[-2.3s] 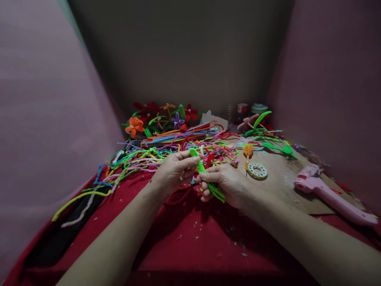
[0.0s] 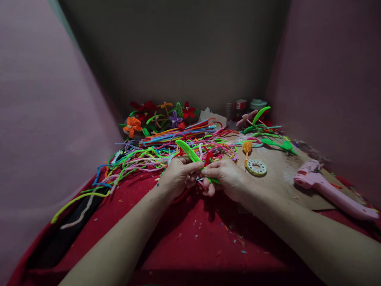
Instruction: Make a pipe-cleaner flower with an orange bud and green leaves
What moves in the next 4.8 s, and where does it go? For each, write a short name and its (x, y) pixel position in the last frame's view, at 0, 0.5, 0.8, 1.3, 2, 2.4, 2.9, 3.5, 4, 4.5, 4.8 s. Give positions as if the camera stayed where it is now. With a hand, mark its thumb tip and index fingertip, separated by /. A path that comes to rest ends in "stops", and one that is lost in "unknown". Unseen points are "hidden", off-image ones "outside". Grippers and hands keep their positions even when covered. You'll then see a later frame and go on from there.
green pipe-cleaner leaf: (195, 159) (190, 156) (201, 163) (205, 177) (203, 163) (212, 170) (205, 159) (199, 168) (197, 158) (194, 146) (188, 150)
left hand: (205, 163)/(196, 168) (200, 156)/(194, 162) (200, 163)/(204, 156) (202, 175)/(199, 182) (199, 170)/(198, 178) (203, 173)/(204, 178) (197, 164)/(200, 169) (195, 171)/(200, 176) (199, 173)/(197, 181) (202, 160)/(200, 167) (202, 161)/(193, 170)
right hand: (202, 172)/(202, 176) (203, 172)/(205, 176) (206, 173)/(208, 177) (207, 180)/(211, 185) (206, 169)/(205, 175) (205, 169)/(208, 171) (205, 166)/(204, 173) (202, 169)/(204, 174) (204, 174)/(207, 183) (208, 160)/(207, 167) (202, 167)/(204, 174)

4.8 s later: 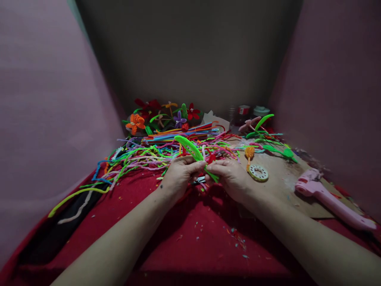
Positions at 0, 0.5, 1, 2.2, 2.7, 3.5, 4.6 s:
green pipe-cleaner leaf: (193, 151) (198, 151) (196, 158) (195, 163) (195, 168) (196, 160) (200, 161)
left hand: (207, 163)/(198, 172) (209, 164)/(205, 169) (203, 158)/(198, 164) (193, 151)/(183, 153) (193, 153)/(190, 159) (207, 166)/(201, 170) (196, 143)/(191, 149)
right hand: (207, 169)/(208, 176) (209, 175)/(209, 172) (202, 173)/(208, 179) (202, 179)/(209, 183) (199, 182)/(207, 186) (203, 179)/(209, 182) (205, 175)/(211, 180)

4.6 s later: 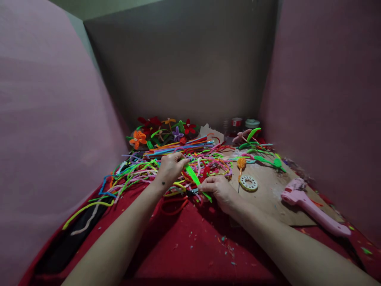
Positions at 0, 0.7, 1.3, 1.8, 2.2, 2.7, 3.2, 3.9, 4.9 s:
green pipe-cleaner leaf: (193, 176) (188, 166) (188, 166) (190, 161) (195, 163) (199, 157) (198, 165) (192, 161) (201, 169)
orange pipe-cleaner bud on stem: (241, 165) (241, 165) (241, 165) (241, 164) (240, 162) (222, 150) (212, 156) (227, 156) (218, 161)
white round perforated disc: (248, 183) (248, 183) (248, 183) (248, 183) (248, 183) (218, 176) (213, 186) (223, 180) hidden
left hand: (190, 159)/(186, 164) (199, 172)/(192, 178) (200, 176)/(197, 180) (198, 175)/(196, 178) (200, 179)/(200, 179) (205, 176)/(200, 178) (216, 180)/(213, 183) (203, 175)/(198, 182) (206, 184)/(205, 188)
right hand: (198, 188)/(203, 193) (199, 184)/(202, 192) (197, 182)/(200, 190) (240, 165)/(241, 169) (241, 170)/(243, 173) (219, 162)/(219, 160) (208, 169)/(210, 169) (215, 170)/(215, 169) (208, 180)/(206, 180)

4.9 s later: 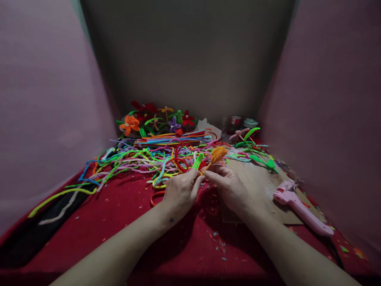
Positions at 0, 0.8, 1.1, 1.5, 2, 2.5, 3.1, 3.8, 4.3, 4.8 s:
left hand: (202, 178)/(201, 182) (204, 177)/(205, 186) (205, 179)/(206, 186) (208, 183)/(203, 185) (200, 178)/(201, 185) (206, 179)/(203, 187) (202, 182)/(202, 185) (205, 177)/(204, 186) (205, 183)/(202, 182) (200, 177)/(198, 186)

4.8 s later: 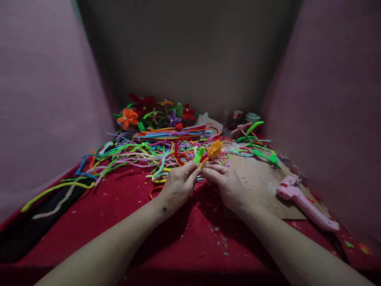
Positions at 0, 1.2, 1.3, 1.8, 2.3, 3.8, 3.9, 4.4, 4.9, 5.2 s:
green pipe-cleaner leaf: (199, 156) (198, 156) (198, 156) (199, 156) (199, 156) (210, 156) (209, 156) (207, 157) (210, 154) (210, 153)
left hand: (200, 171)/(198, 180) (198, 174)/(199, 180) (199, 173)/(199, 182) (205, 171)/(204, 179) (208, 172)/(207, 180) (205, 168)/(206, 166) (205, 168)/(206, 166) (204, 170)/(202, 170) (206, 176)/(205, 172) (206, 175)/(206, 170)
right hand: (204, 169)/(200, 168) (205, 170)/(202, 167) (205, 170)/(202, 166) (205, 170)/(198, 166) (207, 168)/(205, 171) (205, 168)/(200, 165) (205, 168)/(201, 166) (204, 171)/(200, 166) (207, 169)/(206, 174) (207, 168)/(208, 174)

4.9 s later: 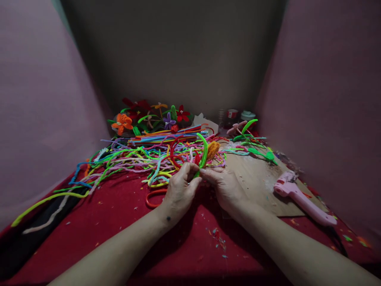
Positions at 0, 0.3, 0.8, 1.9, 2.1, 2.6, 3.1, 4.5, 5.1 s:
green pipe-cleaner leaf: (204, 156) (205, 155) (202, 155) (202, 154) (201, 154) (204, 152) (205, 154) (223, 155) (217, 155)
left hand: (202, 178)/(201, 174) (201, 177)/(201, 172) (203, 177)/(199, 173) (198, 175)/(197, 171) (198, 172)/(195, 171) (201, 174)/(199, 177) (201, 176)/(200, 182) (201, 177)/(198, 186) (196, 174)/(195, 186)
right hand: (202, 171)/(202, 176) (202, 170)/(203, 176) (201, 170)/(198, 173) (201, 174)/(199, 170) (199, 175)/(196, 168) (200, 172)/(201, 173) (201, 172)/(201, 170) (201, 176)/(198, 168) (199, 174)/(194, 170)

